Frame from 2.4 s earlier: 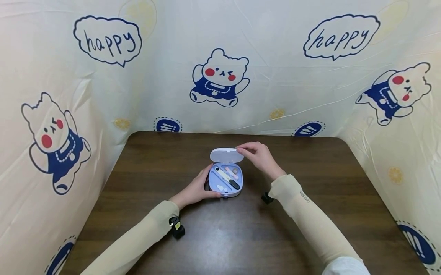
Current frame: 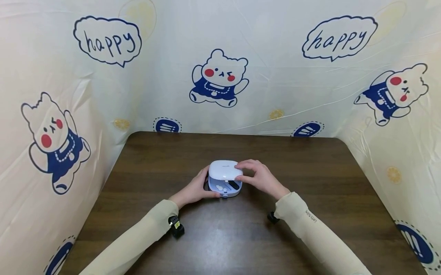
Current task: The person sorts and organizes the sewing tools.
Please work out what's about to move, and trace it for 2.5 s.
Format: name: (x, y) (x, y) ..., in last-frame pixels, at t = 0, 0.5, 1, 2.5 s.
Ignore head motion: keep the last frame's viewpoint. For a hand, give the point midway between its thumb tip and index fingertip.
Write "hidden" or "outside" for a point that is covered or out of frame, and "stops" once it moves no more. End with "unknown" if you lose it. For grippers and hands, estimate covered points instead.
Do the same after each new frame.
right hand: (229, 174) (228, 180) (227, 183) (221, 179)

